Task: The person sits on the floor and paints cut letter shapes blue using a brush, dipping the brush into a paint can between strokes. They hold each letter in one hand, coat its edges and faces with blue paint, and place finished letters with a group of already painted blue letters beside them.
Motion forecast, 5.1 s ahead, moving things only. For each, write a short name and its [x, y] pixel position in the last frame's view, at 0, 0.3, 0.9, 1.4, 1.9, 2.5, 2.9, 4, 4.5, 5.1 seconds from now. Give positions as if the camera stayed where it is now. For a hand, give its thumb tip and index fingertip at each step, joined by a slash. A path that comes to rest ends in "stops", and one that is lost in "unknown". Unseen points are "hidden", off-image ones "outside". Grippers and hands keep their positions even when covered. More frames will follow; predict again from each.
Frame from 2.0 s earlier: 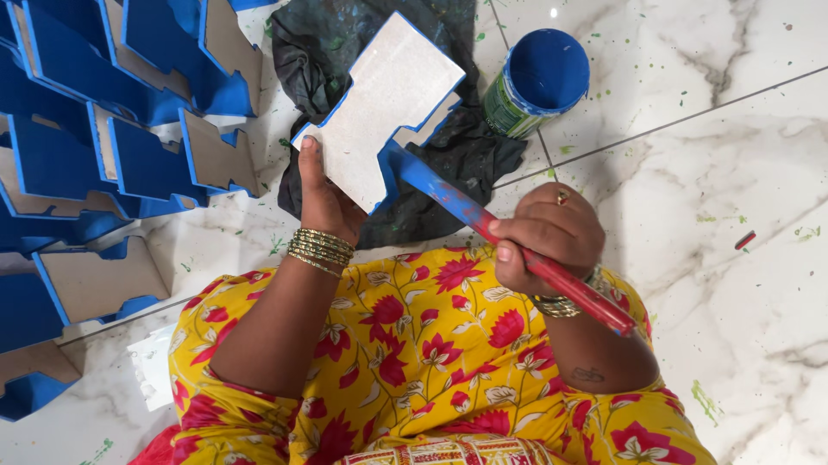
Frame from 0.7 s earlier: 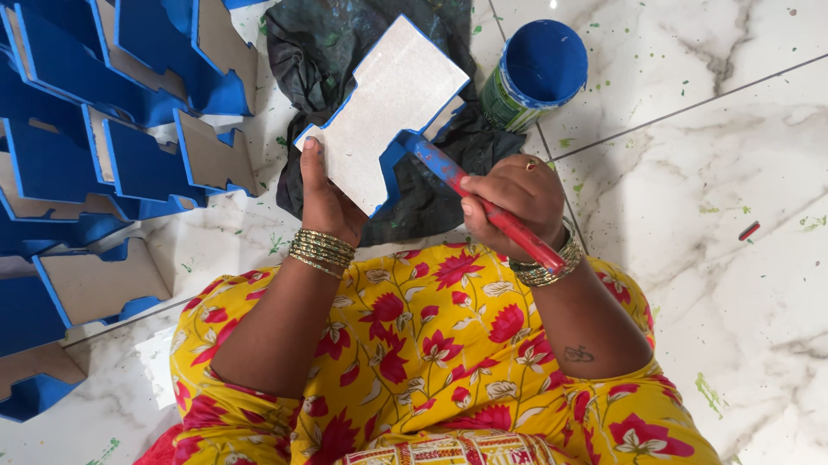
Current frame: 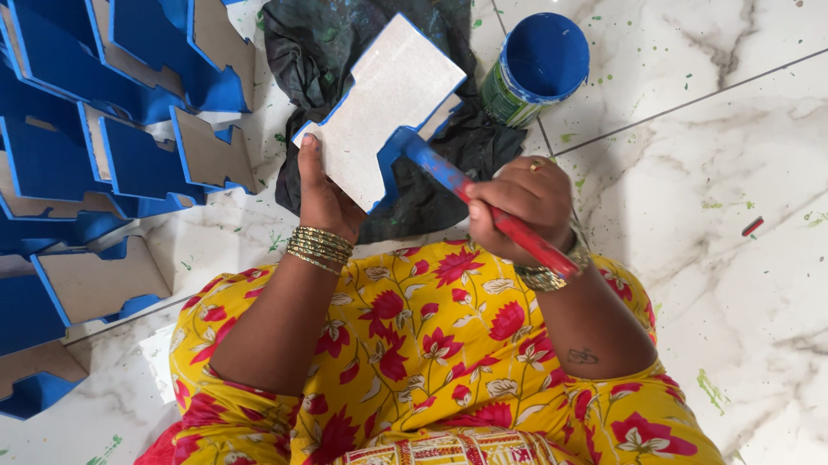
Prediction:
notched wooden letter shape with blue edges: [382, 110] [385, 108] [381, 108] [375, 104] [377, 104] [375, 100] [377, 101] [370, 97] [367, 101] [386, 104]
red-handled paintbrush: [481, 200] [481, 200] [480, 189] [496, 203] [496, 203] [504, 200] [473, 208] [526, 246] [560, 257] [619, 101]
left hand: [305, 134]/[353, 129] [308, 135]/[354, 128] [303, 136]/[346, 123] [296, 134]/[339, 123] [301, 133]/[346, 123] [299, 129]/[346, 122] [297, 135]/[334, 115] [290, 144]/[336, 114] [280, 151]/[330, 110] [312, 142]/[341, 124]
right hand: [473, 199]/[477, 191] [461, 193]/[468, 181] [456, 182]/[464, 167] [484, 198]/[488, 188] [485, 198]/[491, 191] [504, 195]/[508, 193] [469, 211]/[472, 201] [524, 252]/[523, 239] [570, 269]/[563, 242] [628, 90]/[624, 95]

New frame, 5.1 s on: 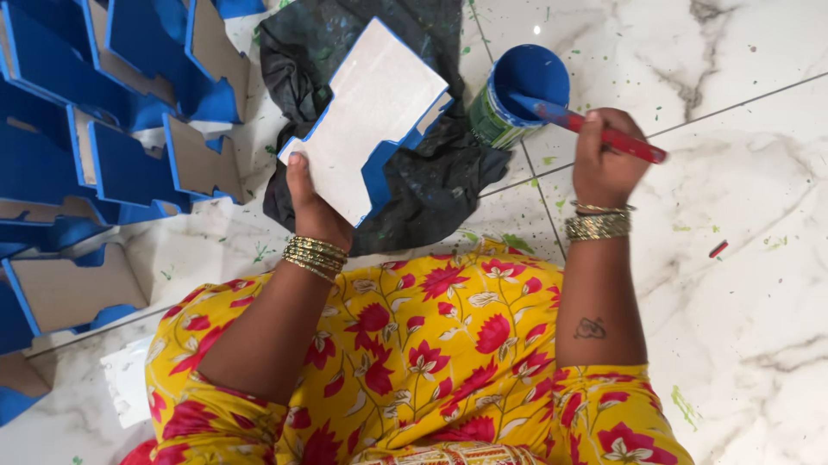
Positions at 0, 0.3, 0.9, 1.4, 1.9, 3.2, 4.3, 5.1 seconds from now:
notched wooden letter shape with blue edges: [367, 120] [365, 120] [366, 115] [366, 119] [361, 119] [382, 126] [381, 112] [327, 84]
red-handled paintbrush: [585, 125] [592, 120] [616, 116] [595, 113] [635, 129] [484, 193] [477, 182] [601, 145]
left hand: [292, 154]/[321, 138] [293, 156]/[327, 140] [299, 153]/[337, 152] [297, 152]/[334, 148] [289, 155]/[320, 140] [316, 147]/[347, 159] [318, 136]/[346, 146] [265, 96]/[312, 119]
right hand: [593, 116]/[589, 120] [605, 105]/[601, 108] [648, 95]/[629, 102] [610, 88]/[601, 94] [713, 117]/[672, 133] [486, 190]/[489, 191] [472, 184]/[479, 177] [679, 146]/[645, 126]

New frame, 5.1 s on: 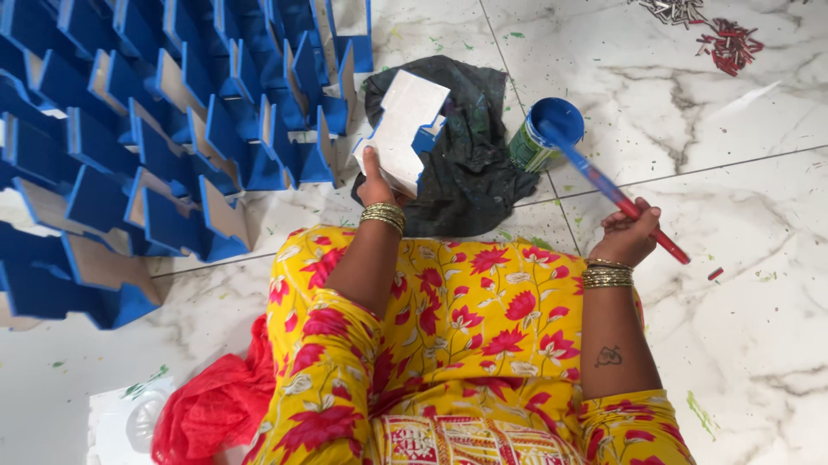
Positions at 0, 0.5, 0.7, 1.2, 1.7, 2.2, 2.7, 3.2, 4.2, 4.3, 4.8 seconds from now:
notched wooden letter shape with blue edges: [402, 130] [428, 117] [442, 115] [429, 127] [420, 116] [399, 145] [386, 159] [387, 163] [392, 166] stops
red-handled paintbrush: [613, 192] [627, 190] [614, 181] [591, 191] [590, 177] [614, 157] [570, 174] [605, 177] [596, 183] [593, 187] [602, 183]
left hand: [360, 130]/[382, 158] [383, 117]/[408, 142] [395, 115]/[421, 142] [384, 133]/[408, 160] [375, 115]/[394, 134] [363, 147]/[352, 183] [345, 173]/[356, 187] [339, 176]/[370, 191] [345, 175]/[372, 195] stops
right hand: [675, 193]/[647, 180] [651, 182]/[655, 172] [633, 179]/[639, 165] [602, 186]/[608, 171] [591, 178]/[600, 166] [624, 146]/[617, 150] [569, 165]/[568, 164] [613, 172]/[608, 170] [603, 179]/[598, 180] [596, 184]/[593, 184] [615, 184]/[608, 182]

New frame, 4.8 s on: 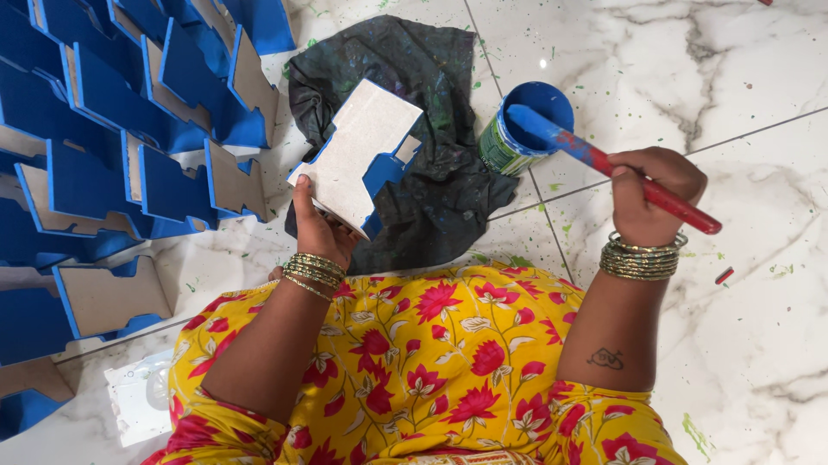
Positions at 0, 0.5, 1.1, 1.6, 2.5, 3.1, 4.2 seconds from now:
notched wooden letter shape with blue edges: [360, 155] [361, 155] [370, 154] [379, 158] [371, 149] [378, 156] [378, 161]
red-handled paintbrush: [608, 167] [650, 173] [500, 182] [483, 193] [508, 191] [493, 202] [497, 201]
left hand: [303, 178]/[338, 189] [303, 178]/[344, 185] [308, 178]/[356, 189] [314, 180]/[356, 188] [307, 175]/[349, 180] [309, 178]/[350, 187] [306, 180]/[348, 180]
right hand: [623, 168]/[615, 165] [680, 173]/[678, 165] [503, 174]/[496, 167] [476, 181]/[476, 174] [501, 178]/[502, 175] [477, 188]/[480, 183] [481, 182]/[485, 183]

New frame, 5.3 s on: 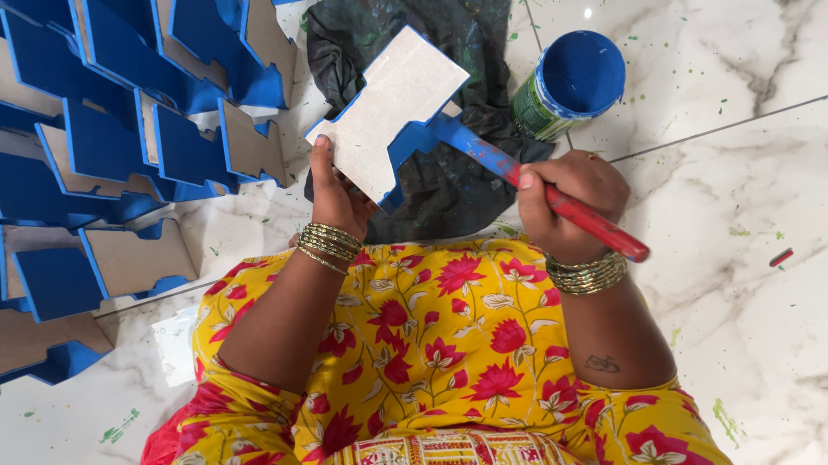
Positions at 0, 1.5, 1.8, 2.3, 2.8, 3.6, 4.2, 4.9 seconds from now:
notched wooden letter shape with blue edges: [389, 114] [386, 112] [367, 101] [385, 109] [387, 112] [377, 107] [391, 113] [385, 114]
red-handled paintbrush: [533, 187] [557, 178] [531, 155] [517, 171] [539, 180] [539, 194] [544, 187] [546, 185]
left hand: [320, 139]/[359, 147] [312, 136]/[358, 138] [294, 129]/[348, 133] [309, 131]/[362, 138] [313, 132]/[364, 142] [303, 130]/[352, 136] [315, 134]/[358, 139] [313, 135]/[350, 145]
right hand: [528, 170]/[533, 178] [550, 161]/[557, 163] [518, 171]/[533, 143] [508, 181]/[501, 163] [546, 190]/[527, 181] [550, 208]/[528, 201] [549, 195]/[530, 187] [559, 198]/[540, 185]

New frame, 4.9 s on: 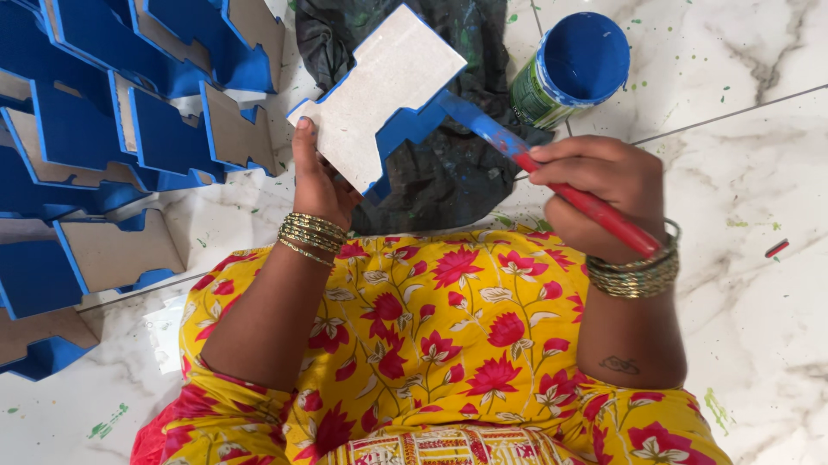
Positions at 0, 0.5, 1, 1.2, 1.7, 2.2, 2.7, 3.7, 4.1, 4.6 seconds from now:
notched wooden letter shape with blue edges: [379, 99] [394, 108] [377, 97] [396, 107] [380, 94] [373, 91] [409, 104] [353, 67] [306, 39] [223, 95]
red-handled paintbrush: [546, 174] [538, 172] [539, 176] [516, 179] [510, 197] [502, 199] [480, 196] [503, 244] [688, 103] [667, 58]
left hand: [303, 121]/[343, 132] [312, 119]/[367, 121] [300, 117]/[355, 121] [314, 120]/[365, 122] [303, 118]/[356, 124] [298, 116]/[349, 125] [333, 120]/[374, 131] [273, 110]/[323, 91] [238, 110]/[303, 68] [206, 95]/[290, 47]
right hand: [559, 188]/[541, 175] [539, 176]/[522, 161] [546, 182]/[527, 172] [511, 178]/[491, 168] [528, 214]/[508, 209] [522, 221]/[503, 214] [477, 198]/[462, 192] [508, 254]/[495, 250] [684, 172]/[692, 161] [659, 145]/[660, 129]

